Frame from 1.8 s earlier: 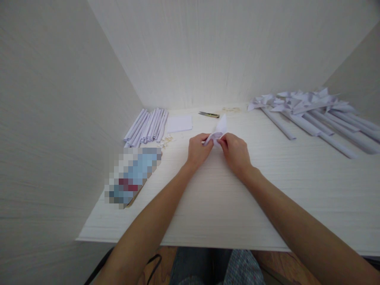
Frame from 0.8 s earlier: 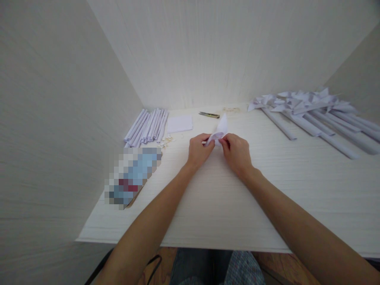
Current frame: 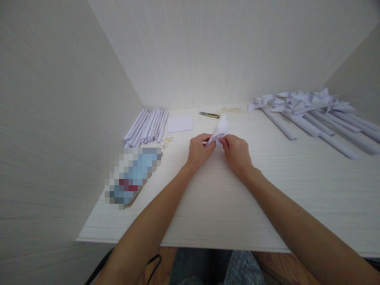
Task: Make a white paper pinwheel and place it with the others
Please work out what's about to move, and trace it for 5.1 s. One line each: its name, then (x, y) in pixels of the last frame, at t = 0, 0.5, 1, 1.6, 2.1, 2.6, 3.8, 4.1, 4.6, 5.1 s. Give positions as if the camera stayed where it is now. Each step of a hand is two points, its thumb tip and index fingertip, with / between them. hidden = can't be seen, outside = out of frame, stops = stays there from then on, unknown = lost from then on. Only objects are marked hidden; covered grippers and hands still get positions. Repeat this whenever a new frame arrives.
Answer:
left hand: (213, 142)/(218, 138) (214, 141)/(218, 138) (214, 142)/(219, 138) (215, 142)/(219, 138) (212, 141)/(217, 136) (214, 141)/(218, 137) (217, 137)/(217, 134) (218, 137)/(216, 134) (216, 133)/(217, 137) (210, 129)/(213, 142)

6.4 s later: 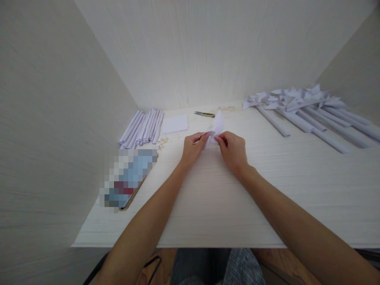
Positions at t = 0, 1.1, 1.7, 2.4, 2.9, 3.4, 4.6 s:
left hand: (209, 134)/(214, 136) (210, 133)/(213, 143) (209, 134)/(214, 138) (210, 134)/(214, 141) (210, 135)/(214, 140) (210, 133)/(210, 147) (206, 132)/(203, 145)
right hand: (217, 136)/(217, 143) (217, 138)/(217, 145) (216, 137)/(216, 143) (213, 138)/(216, 144) (213, 139)/(216, 145) (212, 137)/(214, 146) (213, 144)/(209, 143)

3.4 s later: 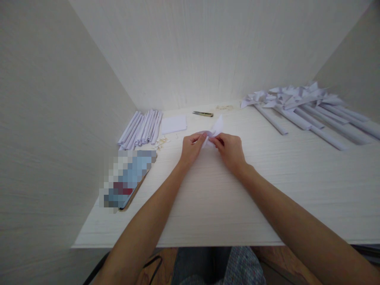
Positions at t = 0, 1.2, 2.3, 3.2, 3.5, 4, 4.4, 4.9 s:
left hand: (208, 133)/(208, 146) (204, 132)/(201, 144) (208, 134)/(202, 148) (206, 132)/(201, 146) (207, 132)/(202, 147) (208, 134)/(206, 147) (209, 139)/(209, 142) (207, 141)/(206, 145)

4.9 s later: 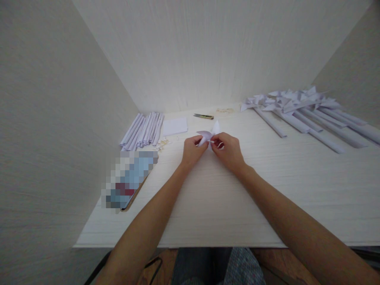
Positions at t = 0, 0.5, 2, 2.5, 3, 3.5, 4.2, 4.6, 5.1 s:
left hand: (208, 143)/(207, 146) (210, 144)/(209, 149) (208, 142)/(207, 148) (207, 142)/(206, 146) (208, 142)/(208, 145) (212, 144)/(209, 150) (211, 140)/(208, 141) stops
right hand: (214, 144)/(210, 143) (214, 143)/(212, 143) (210, 142)/(207, 143) (210, 142)/(207, 143) (210, 141)/(210, 142) (211, 140)/(218, 144) (221, 133)/(223, 137) stops

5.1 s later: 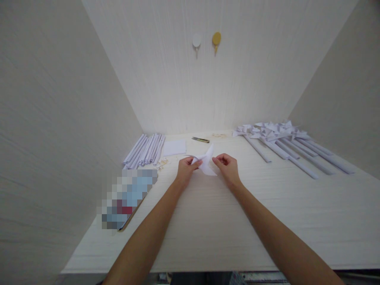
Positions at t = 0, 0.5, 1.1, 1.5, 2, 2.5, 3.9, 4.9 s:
white paper pinwheel head: (205, 161) (205, 160) (206, 161) (207, 161) (207, 163) (211, 160) (217, 158) (220, 156)
left hand: (203, 161)/(202, 161) (206, 162)/(205, 163) (201, 156)/(203, 167) (205, 159)/(202, 167) (204, 157)/(205, 166) (208, 165)/(210, 159) (207, 164)/(204, 154) (203, 160)/(205, 160)
right hand: (213, 158)/(215, 162) (206, 165)/(205, 160) (207, 163)/(207, 158) (208, 163)/(207, 159) (206, 164)/(208, 161) (211, 160)/(212, 159) (213, 158)/(215, 158) (218, 156)/(222, 155)

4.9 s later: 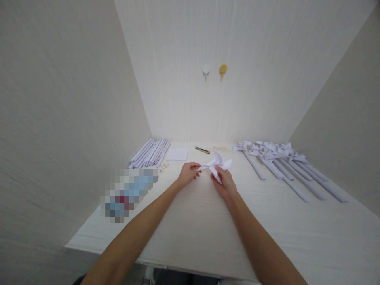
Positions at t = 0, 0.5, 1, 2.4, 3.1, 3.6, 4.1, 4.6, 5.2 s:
white paper pinwheel head: (216, 166) (215, 164) (215, 164) (215, 171) (214, 170) (215, 170) (221, 168) (238, 163) (225, 163)
rolled white paper stick: hidden hidden (162, 146) (187, 188) (184, 188) (184, 189) (197, 170) (206, 178) (191, 197)
right hand: (213, 165)/(217, 165) (214, 164)/(217, 165) (214, 164)/(217, 164) (213, 171)/(215, 168) (211, 171)/(214, 168) (212, 171)/(216, 168) (217, 167)/(220, 167) (235, 163)/(240, 165) (221, 164)/(225, 166)

